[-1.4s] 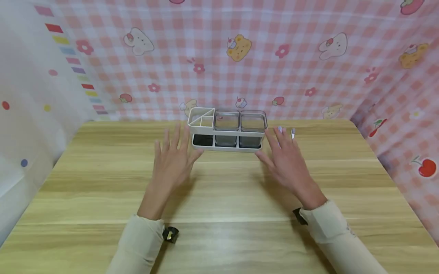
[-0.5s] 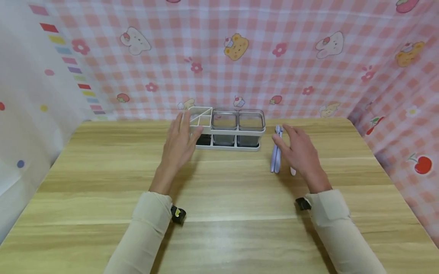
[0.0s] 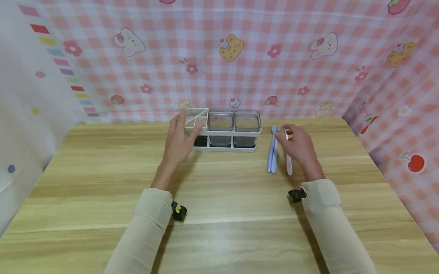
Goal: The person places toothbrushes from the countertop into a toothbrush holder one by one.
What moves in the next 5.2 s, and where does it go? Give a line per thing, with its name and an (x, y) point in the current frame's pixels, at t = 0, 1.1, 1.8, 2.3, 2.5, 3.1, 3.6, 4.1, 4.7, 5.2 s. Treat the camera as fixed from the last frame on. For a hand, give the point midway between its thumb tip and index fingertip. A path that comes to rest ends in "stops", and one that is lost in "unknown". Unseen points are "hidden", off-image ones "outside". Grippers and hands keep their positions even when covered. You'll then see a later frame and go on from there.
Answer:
white toothbrush: (288, 155) (285, 151) (288, 150) (288, 141) (289, 133) (286, 125) (282, 117) (272, 108) (256, 102) (248, 99)
right hand: (276, 129) (281, 138) (285, 137) (290, 127) (296, 121) (295, 113) (293, 107) (288, 98) (276, 92) (271, 89)

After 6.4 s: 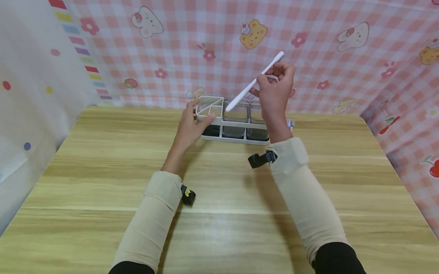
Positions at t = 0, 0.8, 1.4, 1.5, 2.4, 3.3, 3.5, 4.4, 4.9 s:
white toothbrush: (254, 82) (241, 86) (233, 90) (232, 91) (223, 99) (221, 106) stops
right hand: (264, 73) (248, 77) (237, 85) (236, 86) (225, 92) (223, 100) (223, 99) (226, 105) (235, 111)

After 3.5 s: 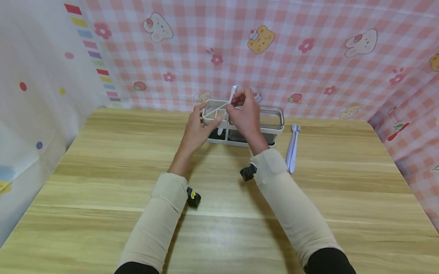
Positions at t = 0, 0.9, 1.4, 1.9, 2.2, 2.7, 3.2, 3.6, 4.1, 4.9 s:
right hand: (230, 103) (233, 109) (242, 115) (257, 117) (267, 116) (276, 120) (280, 130) (289, 127) (290, 135) (288, 140)

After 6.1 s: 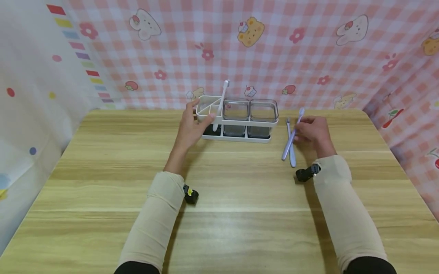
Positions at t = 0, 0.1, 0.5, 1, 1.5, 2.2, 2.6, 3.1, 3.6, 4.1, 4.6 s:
purple toothbrush: (293, 135) (293, 134) (292, 131) (292, 122) (291, 115) (287, 106) (282, 100) (272, 93) (263, 86) (256, 82) (245, 82)
right hand: (291, 123) (291, 123) (292, 118) (291, 111) (292, 105) (288, 94) (284, 90) (276, 84) (269, 78) (261, 75) (251, 74)

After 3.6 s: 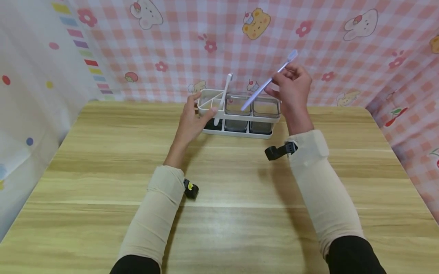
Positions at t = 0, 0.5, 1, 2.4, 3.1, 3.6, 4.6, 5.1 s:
purple toothbrush: (270, 81) (261, 77) (251, 76) (228, 86) (222, 100) stops
right hand: (273, 73) (266, 69) (255, 69) (227, 83) (223, 94) (223, 97) (264, 103) (285, 107)

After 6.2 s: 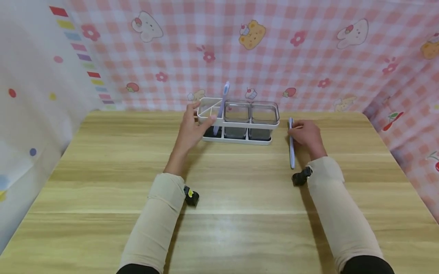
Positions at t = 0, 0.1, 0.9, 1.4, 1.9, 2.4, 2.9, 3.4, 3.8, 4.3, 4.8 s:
light blue toothbrush: (292, 144) (291, 142) (292, 123) (291, 111) (288, 103) (283, 99) (276, 93) (270, 89) (263, 87) (256, 84) (249, 83)
right hand: (285, 130) (286, 128) (297, 112) (299, 100) (295, 92) (294, 90) (287, 87) (281, 82) (273, 81) (267, 78) (259, 77)

